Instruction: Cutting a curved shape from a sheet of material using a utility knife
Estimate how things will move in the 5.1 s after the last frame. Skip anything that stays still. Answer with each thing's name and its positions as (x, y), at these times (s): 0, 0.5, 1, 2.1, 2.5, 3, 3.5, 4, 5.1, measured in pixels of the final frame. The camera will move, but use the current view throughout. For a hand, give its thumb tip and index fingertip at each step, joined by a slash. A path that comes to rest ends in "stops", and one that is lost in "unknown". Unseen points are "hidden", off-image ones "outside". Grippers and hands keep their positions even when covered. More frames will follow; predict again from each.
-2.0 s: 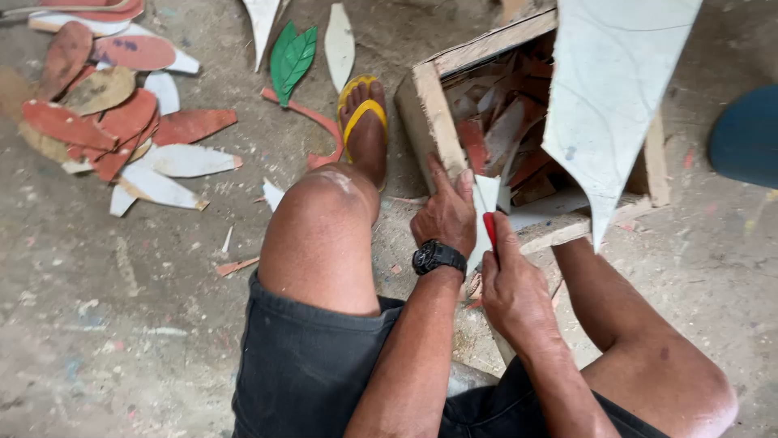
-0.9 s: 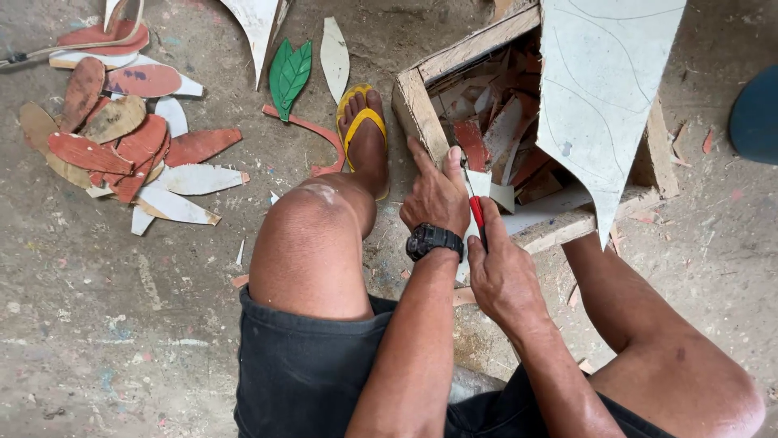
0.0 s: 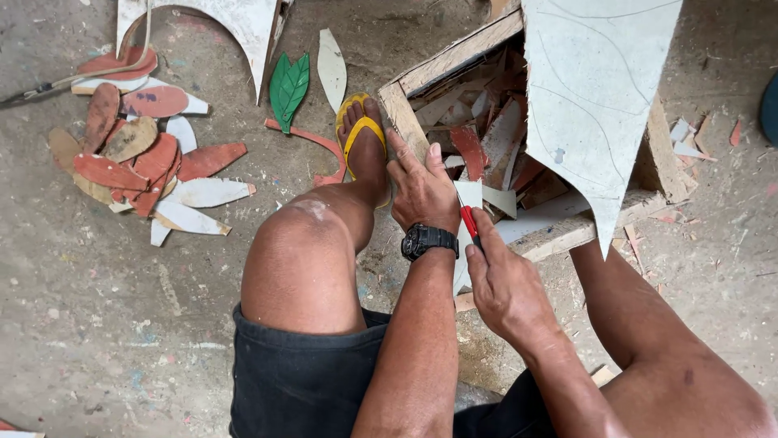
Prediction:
red-handled long-bladed knife: (464, 209) (466, 209) (470, 205) (510, 303) (473, 235) (475, 242) (506, 300) (526, 339) (481, 253)
left hand: (433, 146)/(388, 128) (435, 146)/(389, 129) (432, 163)/(391, 142) (455, 207)/(447, 219) (455, 208)/(448, 221) (456, 207)/(449, 219) (457, 208)/(447, 219) (456, 207)/(445, 219) (468, 219)/(449, 219)
right hand: (475, 246)/(474, 210) (471, 236)/(473, 209) (473, 237)/(477, 206) (525, 367)/(533, 309) (476, 279)/(483, 232) (482, 282)/(482, 237) (515, 355)/(518, 304) (545, 406)/(543, 350) (486, 299)/(492, 250)

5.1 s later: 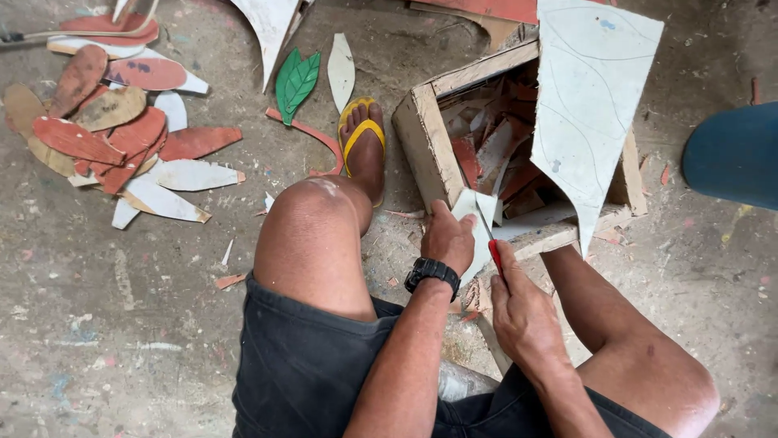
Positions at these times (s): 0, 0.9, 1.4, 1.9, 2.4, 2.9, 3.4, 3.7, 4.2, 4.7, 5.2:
red-handled long-bladed knife: (491, 240) (502, 271) (526, 322) (515, 310) (522, 307) (498, 266) (488, 238) (488, 231) (513, 274) (501, 263) (525, 300)
left hand: (470, 215)/(451, 215) (464, 191)/(451, 207) (464, 195)/(449, 208) (466, 195)/(451, 210) (464, 194)/(450, 210) (467, 196)/(451, 210) (466, 195)/(448, 211) (469, 201)/(449, 210) (477, 214)/(451, 210) (471, 202)/(447, 205) (470, 202)/(447, 204)
right hand: (495, 280)/(499, 238) (509, 316)/(507, 271) (544, 383)/(536, 330) (525, 367)/(526, 313) (535, 361)/(534, 310) (503, 315)/(504, 270) (496, 277)/(491, 237) (492, 271)/(495, 231) (525, 327)/(529, 278) (507, 309)/(513, 263) (537, 354)/(535, 306)

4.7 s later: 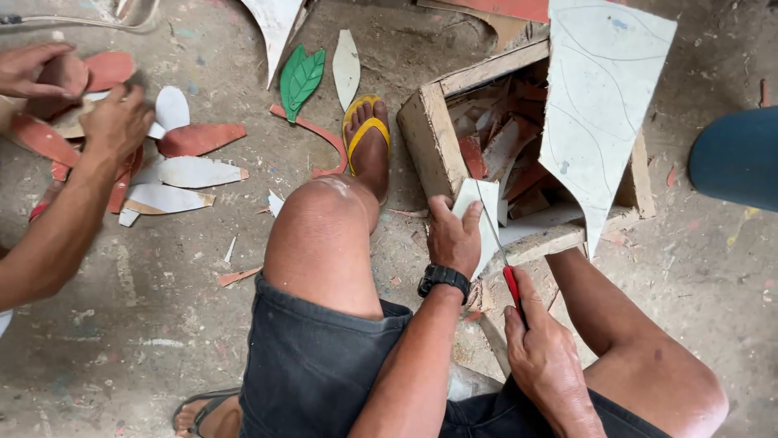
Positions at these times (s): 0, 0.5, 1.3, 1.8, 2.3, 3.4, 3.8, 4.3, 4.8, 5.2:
red-handled long-bladed knife: (506, 264) (530, 302) (499, 247) (497, 245) (526, 299) (502, 254) (501, 246) (528, 295) (513, 272) (530, 314)
left hand: (475, 203)/(451, 205) (474, 202)/(451, 204) (472, 202)/(450, 203) (475, 202)/(450, 203) (478, 204)/(451, 201) (479, 200)/(451, 195) (480, 195)/(443, 184) (478, 193)/(444, 182) (485, 192)/(448, 180) (476, 194)/(441, 182)
right hand: (511, 311)/(518, 264) (542, 357)/(540, 308) (504, 286)/(506, 243) (502, 286)/(505, 244) (534, 349)/(533, 298) (505, 298)/(510, 254) (503, 288)/(508, 246) (535, 345)/(538, 297) (518, 320)/(524, 271) (537, 364)/(544, 316)

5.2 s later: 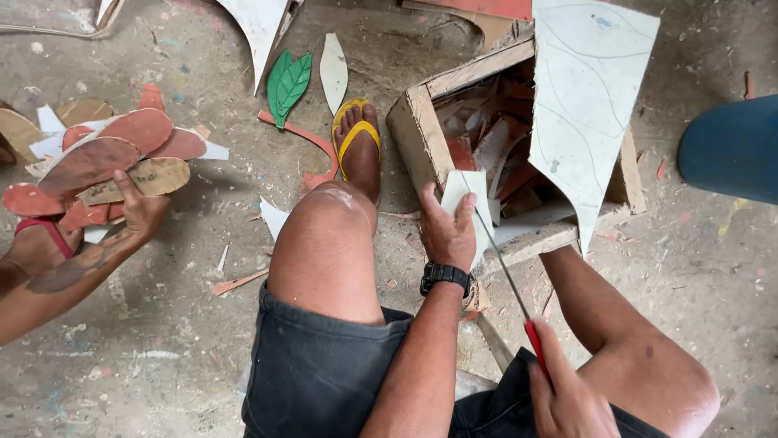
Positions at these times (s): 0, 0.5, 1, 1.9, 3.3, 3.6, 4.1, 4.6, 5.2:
red-handled long-bladed knife: (525, 315) (533, 330) (518, 312) (500, 270) (523, 327) (501, 280) (500, 269) stops
right hand: (534, 365)/(540, 317) (550, 392)/(545, 342) (529, 364)/(533, 308) (505, 315)/(508, 269) (537, 388)/(537, 333) (507, 327)/(510, 280) (508, 319)/(510, 269) (502, 312)/(504, 267) (503, 315)/(510, 269)

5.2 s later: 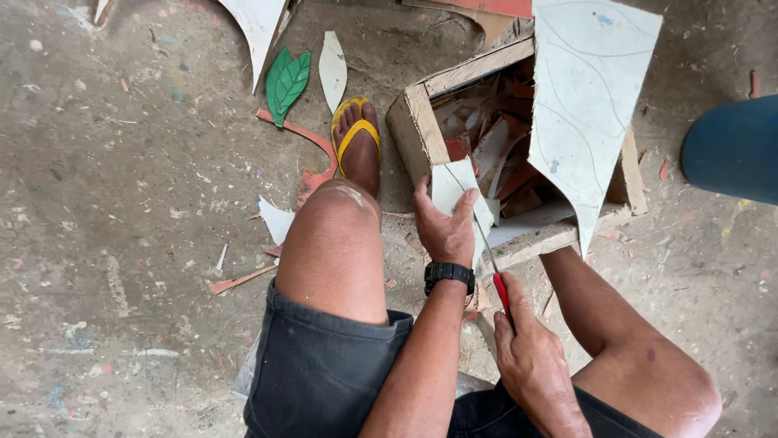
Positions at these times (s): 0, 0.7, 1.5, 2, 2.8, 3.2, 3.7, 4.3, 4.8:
red-handled long-bladed knife: (496, 270) (508, 297) (521, 340) (494, 266) (494, 275) (528, 350) (490, 264) (522, 336) (488, 261)
right hand: (499, 317)/(507, 271) (520, 353)/(519, 297) (531, 398)/(533, 343) (498, 311)/(502, 265) (499, 321)/(501, 276) (538, 409)/(536, 359) (495, 311)/(498, 265) (534, 395)/(528, 345) (493, 302)/(497, 257)

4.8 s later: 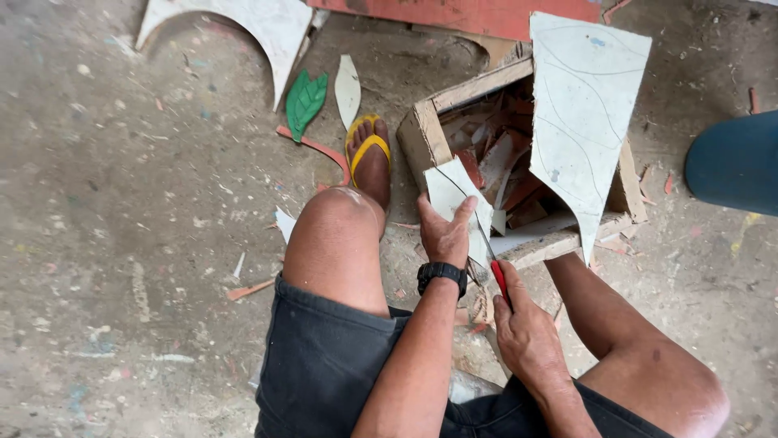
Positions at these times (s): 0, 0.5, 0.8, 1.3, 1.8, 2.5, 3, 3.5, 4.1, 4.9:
red-handled long-bladed knife: (494, 259) (496, 258) (499, 265) (493, 250) (531, 322) (527, 310) (496, 258) (534, 328) (537, 335) (498, 263)
left hand: (471, 199)/(439, 190) (474, 225)/(432, 207) (474, 226)/(449, 218) (476, 223)/(441, 212) (476, 227)/(451, 221) stops
right hand: (499, 298)/(502, 257) (501, 296)/(503, 254) (504, 304)/(507, 263) (501, 284)/(501, 245) (541, 372)/(543, 323) (536, 358)/(539, 310) (501, 293)/(508, 252) (544, 380)/(552, 329) (549, 387)/(556, 335) (502, 302)/(504, 264)

